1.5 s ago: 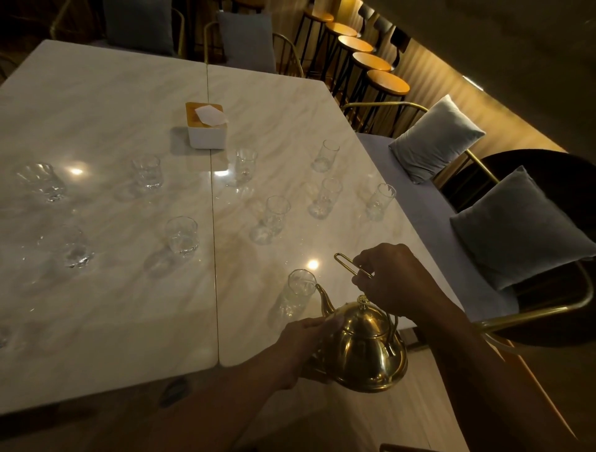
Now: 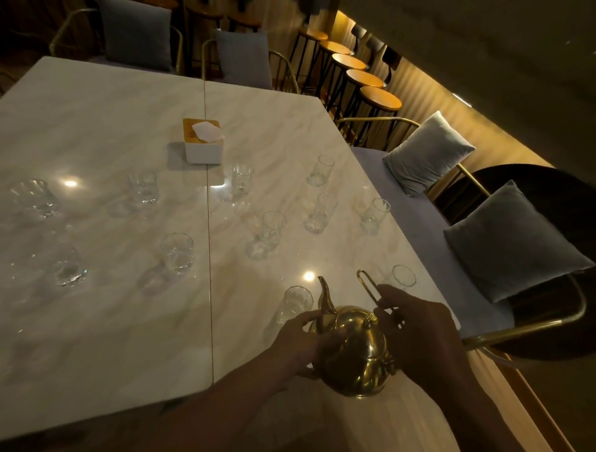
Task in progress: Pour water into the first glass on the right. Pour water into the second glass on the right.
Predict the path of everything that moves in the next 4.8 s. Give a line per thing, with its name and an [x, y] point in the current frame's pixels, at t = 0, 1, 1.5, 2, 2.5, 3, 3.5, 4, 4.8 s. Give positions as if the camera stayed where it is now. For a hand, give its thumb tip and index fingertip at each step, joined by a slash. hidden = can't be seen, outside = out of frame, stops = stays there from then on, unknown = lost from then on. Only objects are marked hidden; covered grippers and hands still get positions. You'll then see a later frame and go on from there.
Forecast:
gold metal kettle: [353, 351] [325, 230] [328, 234] [329, 231] [334, 228] [338, 228] [340, 227] [340, 228] [328, 237]
left hand: [350, 331]/[331, 310] [320, 219]/[308, 218] [316, 223]/[306, 231] [311, 221]/[311, 230] [317, 217]/[318, 229] [318, 218]/[321, 230] [321, 216]/[323, 229] [321, 216]/[322, 230] [317, 225]/[304, 233]
right hand: [377, 316]/[373, 295] [330, 195]/[326, 180] [317, 195]/[313, 185] [307, 189]/[308, 188] [308, 187]/[304, 180] [311, 185]/[306, 177] [313, 183]/[309, 177] [313, 183]/[309, 177] [322, 201]/[318, 190]

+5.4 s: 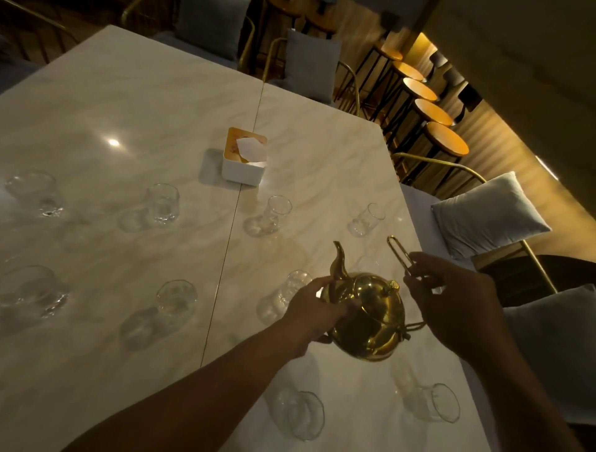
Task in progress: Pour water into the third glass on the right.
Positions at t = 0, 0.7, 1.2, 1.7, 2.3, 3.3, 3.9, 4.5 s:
gold metal kettle: [365, 316] [356, 241] [342, 228] [339, 227] [340, 226] [343, 225] [338, 228] [336, 219]
left hand: [360, 302]/[338, 276] [346, 222]/[326, 221] [332, 209]/[317, 221] [322, 213]/[319, 227] [321, 213]/[319, 226] [324, 211]/[322, 225] [324, 212]/[319, 224] [330, 191]/[318, 183]
right hand: [407, 282]/[406, 257] [369, 191]/[366, 179] [337, 176]/[333, 165] [326, 174]/[323, 167] [323, 173]/[324, 169] [325, 171]/[326, 166] [330, 176]/[330, 167] [352, 174]/[353, 168]

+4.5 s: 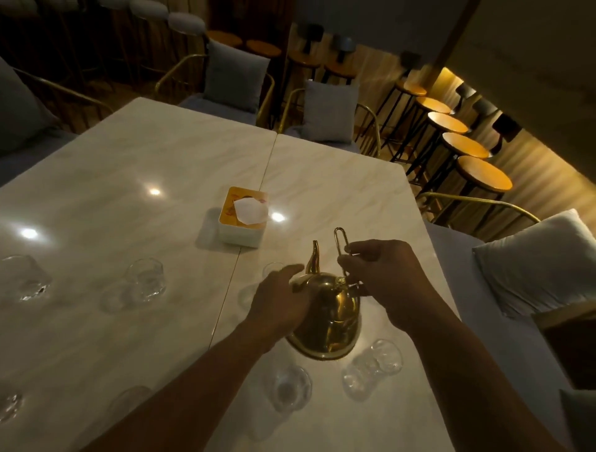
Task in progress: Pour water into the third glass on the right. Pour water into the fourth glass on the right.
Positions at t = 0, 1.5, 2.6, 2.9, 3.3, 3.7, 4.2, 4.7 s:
gold metal kettle: [325, 316] [358, 392] [349, 405] [349, 404] [349, 405] stops
left hand: [318, 277]/[307, 262] [399, 348]/[398, 321] [422, 350]/[418, 329] stops
right hand: [342, 259]/[345, 247] [376, 391]/[381, 374] [380, 396]/[360, 392] [379, 400]/[360, 397] [382, 401]/[362, 401] [384, 402]/[364, 404] [386, 403]/[368, 406] [384, 401]/[363, 402]

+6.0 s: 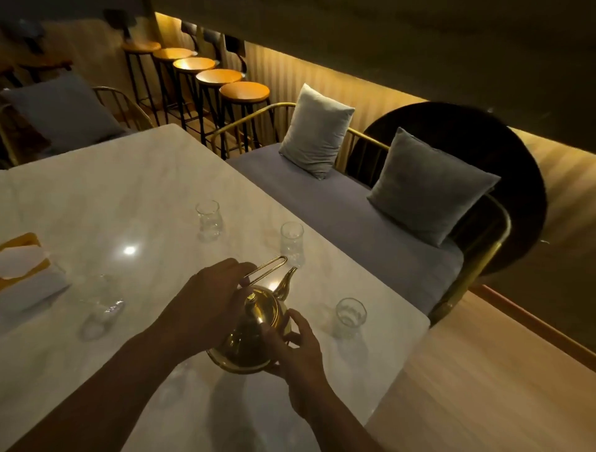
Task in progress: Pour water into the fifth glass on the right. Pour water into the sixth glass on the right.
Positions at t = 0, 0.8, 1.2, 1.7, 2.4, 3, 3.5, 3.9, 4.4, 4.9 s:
gold metal kettle: [249, 331] [308, 367] [318, 368] [321, 371] [321, 369] [322, 368] [327, 370] [330, 377] [316, 342] [298, 270]
left hand: [251, 282]/[256, 261] [341, 300]/[340, 288] [359, 298]/[355, 287] [365, 297]/[362, 282] [364, 293]/[360, 280] [366, 291]/[361, 279] [367, 293]/[361, 282] [351, 311]/[347, 291] [327, 288]/[324, 266] [297, 216]/[291, 201]
right hand: [261, 324]/[284, 307] [328, 357]/[332, 352] [341, 358]/[336, 356] [341, 356]/[331, 361] [342, 352]/[332, 359] [342, 353]/[333, 358] [343, 352]/[335, 358] [341, 368]/[343, 354] [326, 334]/[338, 317] [306, 261]/[309, 252]

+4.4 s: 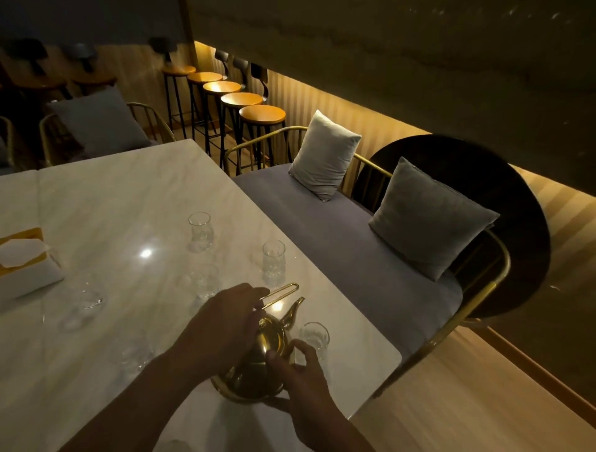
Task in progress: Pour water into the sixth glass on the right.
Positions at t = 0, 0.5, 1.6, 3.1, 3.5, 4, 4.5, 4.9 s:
gold metal kettle: [252, 361] [250, 287] [263, 267] [267, 263] [268, 263] [266, 266] [266, 271] [265, 258]
left hand: [266, 307]/[270, 285] [254, 235]/[252, 220] [273, 210]/[267, 212] [277, 204]/[271, 205] [277, 203]/[273, 205] [274, 208]/[269, 206] [265, 223]/[257, 212] [251, 223]/[244, 210]
right hand: [267, 354]/[289, 339] [262, 279]/[273, 271] [271, 253]/[268, 270] [274, 248]/[272, 263] [275, 247]/[272, 264] [275, 252]/[272, 266] [273, 263]/[276, 267] [270, 254]/[273, 248]

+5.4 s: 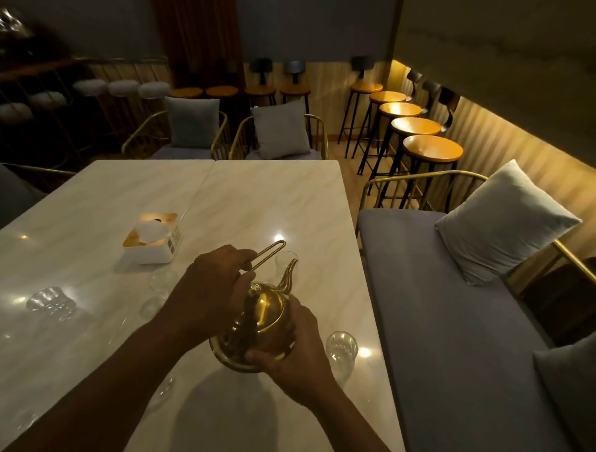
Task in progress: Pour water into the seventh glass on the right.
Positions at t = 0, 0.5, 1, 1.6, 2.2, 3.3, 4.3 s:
gold metal kettle: [254, 329] [239, 299] [239, 285] [244, 275] [245, 270] stops
left hand: [254, 268]/[255, 250] [246, 244]/[247, 230] [261, 231]/[261, 223] [273, 226]/[272, 227] [278, 222]/[273, 226] [282, 220]/[278, 224] [282, 223]/[279, 226]
right hand: [243, 355]/[283, 294] [234, 323]/[262, 275] [238, 299]/[264, 268] [244, 281]/[271, 262] [245, 277]/[270, 257] [247, 275]/[272, 254] [247, 271]/[272, 254]

